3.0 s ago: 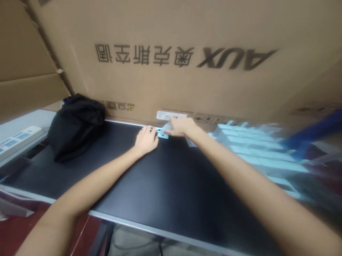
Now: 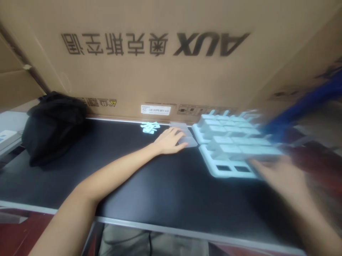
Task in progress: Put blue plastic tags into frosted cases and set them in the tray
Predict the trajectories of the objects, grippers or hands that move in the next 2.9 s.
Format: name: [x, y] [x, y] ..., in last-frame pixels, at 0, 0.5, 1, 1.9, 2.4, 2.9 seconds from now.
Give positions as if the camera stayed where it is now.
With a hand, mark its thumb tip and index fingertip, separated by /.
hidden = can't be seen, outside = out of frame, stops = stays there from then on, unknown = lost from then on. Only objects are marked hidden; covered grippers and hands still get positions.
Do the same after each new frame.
frosted plastic case: hidden [264, 163] [220, 158] [169, 158] [167, 162] [168, 163]
light blue case cap: hidden [268, 151] [213, 144] [162, 151] [159, 154] [133, 124]
light blue plastic tag: hidden [285, 145] [220, 135] [148, 124] hidden hidden
left hand: [187, 144]/[185, 137] [187, 142]/[184, 135] [169, 145]/[170, 140] [145, 121]/[147, 119] [159, 169]/[167, 151] [136, 131]/[134, 119]

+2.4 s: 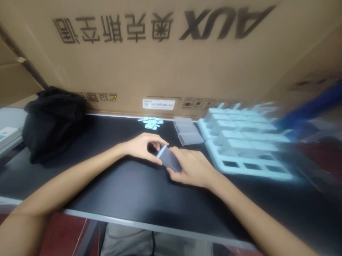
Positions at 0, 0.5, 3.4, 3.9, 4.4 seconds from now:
frosted plastic case: [170, 160] [171, 161] [187, 129] stops
frosted plastic case: hidden hidden [254, 154] [294, 160] [172, 156]
light blue case cap: [161, 151] [135, 119] [139, 122] [139, 122] hidden
light blue case cap: hidden hidden [260, 145] [303, 145] [166, 148]
light blue plastic tag: hidden hidden hidden [326, 133] [158, 131]
left hand: [162, 167]/[170, 149] [137, 127]/[135, 115] [150, 136]/[152, 136] [155, 141]/[157, 142] [151, 125]/[149, 127]
right hand: [170, 168]/[171, 159] [173, 170]/[175, 160] [240, 152]/[246, 159] [264, 155]/[277, 147] [169, 163]/[175, 154]

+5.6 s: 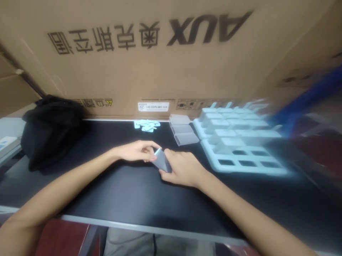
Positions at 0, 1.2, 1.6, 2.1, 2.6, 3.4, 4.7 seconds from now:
frosted plastic case: [162, 161] [184, 126] stops
frosted plastic case: hidden hidden hidden hidden [227, 147] [229, 150] [181, 146]
light blue case cap: hidden hidden hidden hidden [230, 140] [232, 141] [174, 141]
left hand: [155, 158]/[161, 150] [141, 125]/[144, 124] [151, 137]/[153, 137] [151, 138]/[154, 139] [151, 138]/[153, 139] [155, 139]/[153, 140] [138, 116]/[136, 118]
right hand: [162, 170]/[167, 162] [186, 136]/[184, 128] [193, 128]/[187, 123] [190, 126]/[185, 122] [236, 141]/[244, 137] [213, 148]/[224, 158] [180, 153]/[184, 144]

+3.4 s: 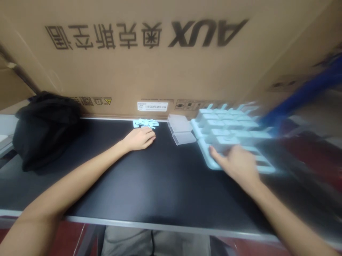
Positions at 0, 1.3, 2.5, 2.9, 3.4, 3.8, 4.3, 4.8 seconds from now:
frosted plastic case: [224, 149] [181, 145] [170, 158] [170, 159] [173, 160] stops
light blue case cap: [228, 140] [174, 140] [162, 154] [161, 154] [135, 124] [136, 124] [138, 126] [138, 127]
left hand: [154, 138]/[152, 139] [137, 115]/[136, 117] [161, 168]/[167, 150] [159, 167]/[165, 151] [139, 132]/[133, 120] [138, 130]/[132, 125] [140, 132]/[135, 125] [141, 133]/[134, 125]
right hand: [210, 147]/[220, 157] [180, 152]/[183, 143] [167, 164]/[172, 155] [166, 164]/[171, 155] [170, 166]/[176, 159] [171, 165]/[176, 157] [170, 167]/[175, 159] [169, 168]/[174, 159]

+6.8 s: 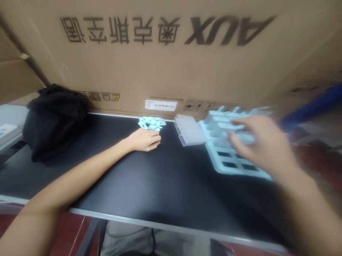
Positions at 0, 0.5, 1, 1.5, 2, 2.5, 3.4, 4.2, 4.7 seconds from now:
frosted plastic case: hidden [265, 148] [266, 148] [268, 147] [245, 145] [176, 152] [171, 158] stops
light blue case cap: hidden [268, 140] [271, 139] [273, 138] [241, 136] [172, 143] [166, 149] [159, 141] [144, 120]
light blue plastic tag: hidden [282, 135] [283, 133] [284, 131] [226, 130] [168, 129] [147, 118] hidden hidden
left hand: [158, 142]/[154, 142] [159, 143]/[155, 143] [159, 142]/[154, 143] [159, 142]/[154, 143] [165, 128]/[167, 127] [161, 120]/[159, 122] [142, 118]/[142, 115] [160, 145]/[160, 137] [150, 119]/[145, 118]

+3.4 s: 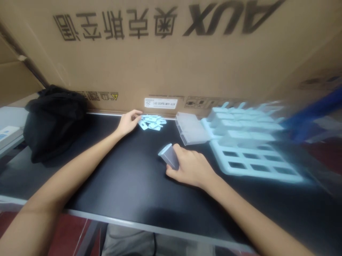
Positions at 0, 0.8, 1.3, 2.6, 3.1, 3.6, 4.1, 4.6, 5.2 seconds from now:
frosted plastic case: [170, 158] [169, 160] [169, 159] [190, 115] [189, 118] stops
frosted plastic case: hidden hidden hidden hidden hidden [249, 143] [250, 145] [291, 138] [178, 155]
light blue case cap: [165, 149] [157, 140] [143, 119] hidden hidden hidden hidden hidden hidden
light blue case cap: hidden hidden hidden hidden hidden [254, 135] [255, 136] [302, 124] [172, 145]
light blue plastic tag: hidden hidden hidden hidden hidden hidden hidden [317, 112] [155, 108]
left hand: [141, 117]/[142, 114] [159, 144]/[159, 137] [149, 118]/[144, 117] [150, 126]/[149, 128] [150, 126]/[149, 128] [149, 127]/[148, 129] [150, 128]/[149, 130] [156, 118]/[155, 120] [148, 108]/[147, 110]
right hand: [169, 164]/[174, 157] [169, 167]/[174, 159] [169, 167]/[174, 159] [197, 118]/[194, 112] [195, 109]/[193, 102] [284, 132]/[302, 127] [237, 147]/[249, 161] [261, 132]/[282, 134] [176, 161]/[183, 155]

